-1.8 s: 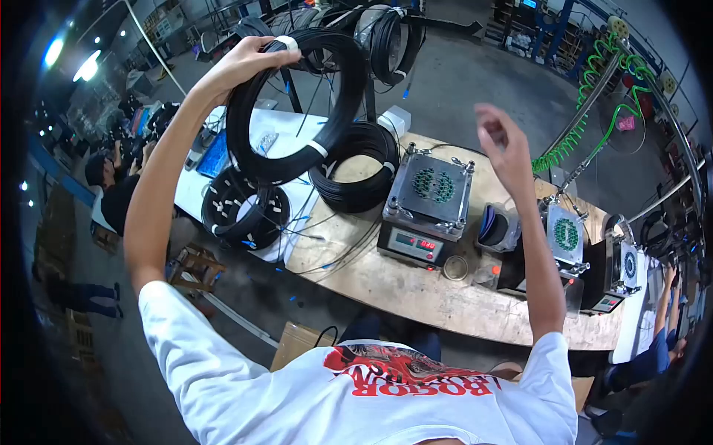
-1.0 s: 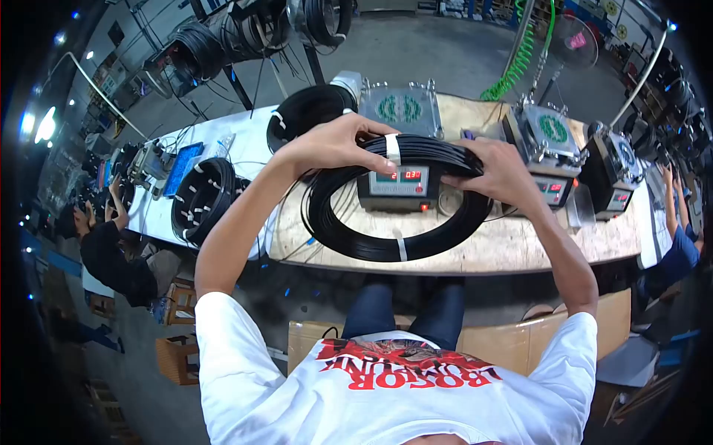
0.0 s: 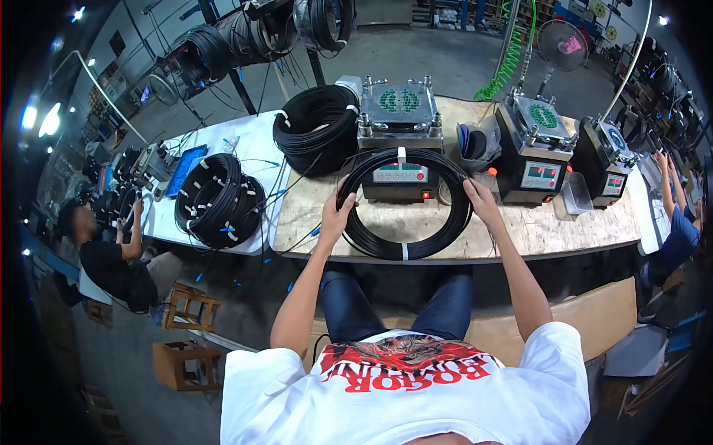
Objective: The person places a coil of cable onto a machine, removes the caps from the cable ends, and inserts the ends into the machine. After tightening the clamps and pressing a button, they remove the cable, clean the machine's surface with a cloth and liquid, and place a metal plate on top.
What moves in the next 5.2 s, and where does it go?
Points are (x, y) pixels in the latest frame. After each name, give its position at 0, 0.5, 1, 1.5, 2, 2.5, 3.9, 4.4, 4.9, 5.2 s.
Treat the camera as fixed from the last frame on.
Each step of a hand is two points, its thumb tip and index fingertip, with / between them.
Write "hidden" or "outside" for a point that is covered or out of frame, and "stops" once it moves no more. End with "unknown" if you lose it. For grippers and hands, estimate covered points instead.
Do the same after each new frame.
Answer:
black cable coil with white tape and blue connectors: (403, 204) (397, 144) (398, 142) (399, 145) (400, 147) (400, 147) (401, 133) stops
left hand: (355, 194)/(351, 178) (340, 127)/(341, 121) (345, 119)/(345, 116) (330, 139)/(333, 132) (362, 213)/(371, 219) (376, 226)/(380, 216) (323, 172)/(341, 142) (362, 142)/(351, 118) (413, 184)/(423, 153) (412, 173)/(418, 152)
right hand: (464, 179)/(459, 178) (456, 115)/(462, 109) (453, 116)/(453, 114) (478, 133)/(479, 130) (464, 210)/(457, 215) (463, 214)/(463, 196) (503, 149)/(494, 136) (477, 139)/(465, 132) (424, 167)/(417, 166) (420, 170)/(413, 170)

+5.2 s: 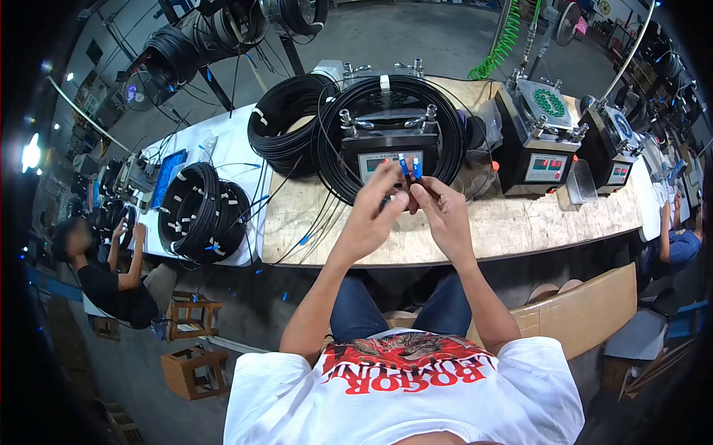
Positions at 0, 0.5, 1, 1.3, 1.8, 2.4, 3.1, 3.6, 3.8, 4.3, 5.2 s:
black cable coil with white tape and blue connectors: (390, 141) (389, 140) (386, 144) (387, 145) (386, 144) (386, 144) (384, 146) (384, 146) (384, 146) (382, 146) (428, 142)
left hand: (406, 194)/(412, 165) (414, 179)/(420, 169) (400, 181)/(407, 175) (412, 191)/(418, 186) (414, 193)/(416, 188) (417, 190)/(418, 178) (423, 197)/(421, 180) (416, 203)/(413, 188) (414, 210)/(413, 194) (407, 195)/(411, 187) (399, 188)/(404, 186)
right hand: (415, 188)/(407, 185) (409, 196)/(399, 196) (434, 181)/(428, 172) (421, 181)/(416, 172) (423, 176)/(425, 178) (432, 174)/(430, 173) (437, 179)/(431, 161) (431, 197)/(429, 183) (433, 203)/(434, 191) (443, 173)/(440, 162) (588, 191)/(588, 191)

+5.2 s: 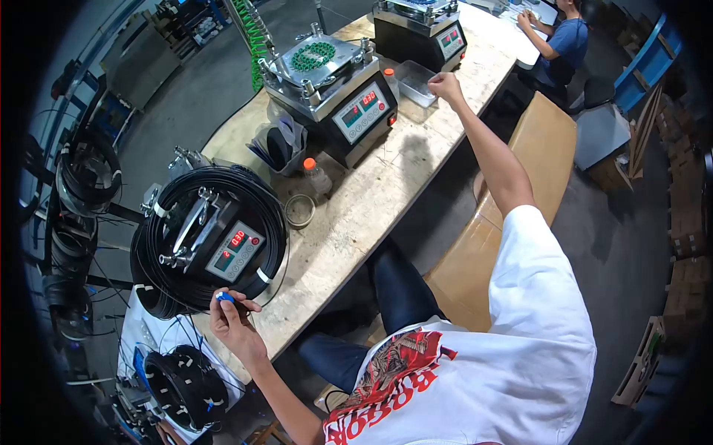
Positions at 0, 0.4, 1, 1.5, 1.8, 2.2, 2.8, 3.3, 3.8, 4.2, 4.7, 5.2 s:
black cable coil with white tape and blue connectors: (209, 238) (213, 229) (192, 257) (183, 282) (176, 291) (208, 244) stops
left hand: (222, 299)/(227, 288) (223, 282)/(228, 273) (209, 268)/(215, 261) (195, 294)/(198, 283) (160, 322)/(163, 306) (111, 257)/(113, 246) (128, 202)/(127, 203) (140, 210)/(130, 208) (141, 209)/(130, 207) (141, 210)/(131, 209) (136, 206)/(132, 209) (135, 206)/(129, 208)
right hand: (428, 86)/(428, 85) (429, 83)/(424, 79) (321, 142)/(312, 134) (209, 300)/(200, 283) (189, 238)/(187, 230) (174, 140)/(172, 139) (165, 166)/(159, 163) (165, 179)/(164, 178) (167, 175)/(167, 174) (167, 177)/(165, 176) (161, 182)/(160, 181) (171, 184)/(165, 184)

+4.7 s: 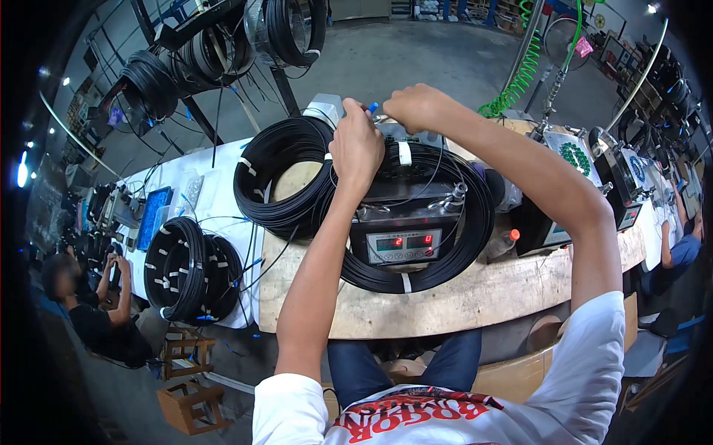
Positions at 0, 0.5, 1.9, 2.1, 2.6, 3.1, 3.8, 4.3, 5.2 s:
left hand: (368, 116)/(358, 113) (367, 115)/(356, 108) (390, 130)/(382, 127) (386, 130)/(378, 127) (388, 130)/(393, 127) (399, 131)/(390, 129) (379, 136)/(386, 128) (383, 134)/(386, 125) (360, 135)/(372, 111)
right hand: (411, 126)/(405, 122) (415, 137)/(405, 128) (445, 144)/(440, 124) (444, 145)/(439, 125) (443, 146)/(438, 127) (439, 139)/(439, 116) (409, 139)/(407, 129) (409, 135)/(408, 126) (427, 108)/(434, 116)

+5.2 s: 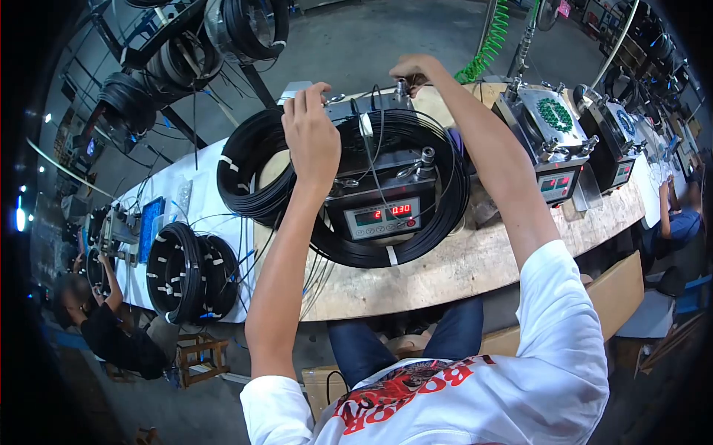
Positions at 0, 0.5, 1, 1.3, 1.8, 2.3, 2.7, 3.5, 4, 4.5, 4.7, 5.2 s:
metal clamp lever: (332, 99) (332, 99) (332, 99) (332, 99) (327, 99) (324, 100) (314, 102) stops
left hand: (318, 114)/(326, 89) (316, 116)/(322, 91) (313, 117)/(323, 94) (313, 116)/(324, 96) (327, 108)/(338, 97) (347, 94)/(342, 98) (304, 82)/(307, 93) (294, 87)/(299, 85) (304, 91)/(310, 91) (302, 93)/(305, 86) (305, 96)/(289, 95) (355, 211)/(328, 200)
right hand: (392, 79)/(401, 86) (407, 71)/(403, 69) (411, 76)/(403, 74) (408, 71)/(401, 69) (420, 115)/(414, 101) (426, 124)/(419, 99) (426, 125)/(419, 100) (426, 124)/(419, 104) (425, 124)/(418, 106) (424, 123)/(420, 105) (425, 124)/(424, 106) (425, 130)/(426, 113)

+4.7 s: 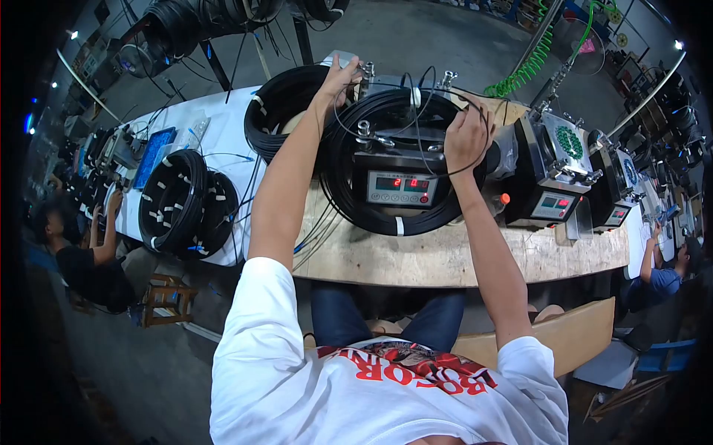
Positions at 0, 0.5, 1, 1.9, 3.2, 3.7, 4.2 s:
metal clamp lever: (371, 133) (368, 132) (356, 136) stops
metal clamp lever: (447, 145) (447, 145) (447, 145) (451, 142) (461, 146) stops
left hand: (358, 62)/(340, 58) (389, 166)/(368, 150) (342, 147)/(334, 145) (349, 147)/(334, 145) (352, 148)/(343, 140) stops
right hand: (465, 112)/(468, 97) (464, 117)/(468, 103) (463, 136)/(468, 115) (465, 136)/(468, 115) (468, 159)/(479, 155) (483, 152)/(490, 154) (478, 155)/(481, 149)

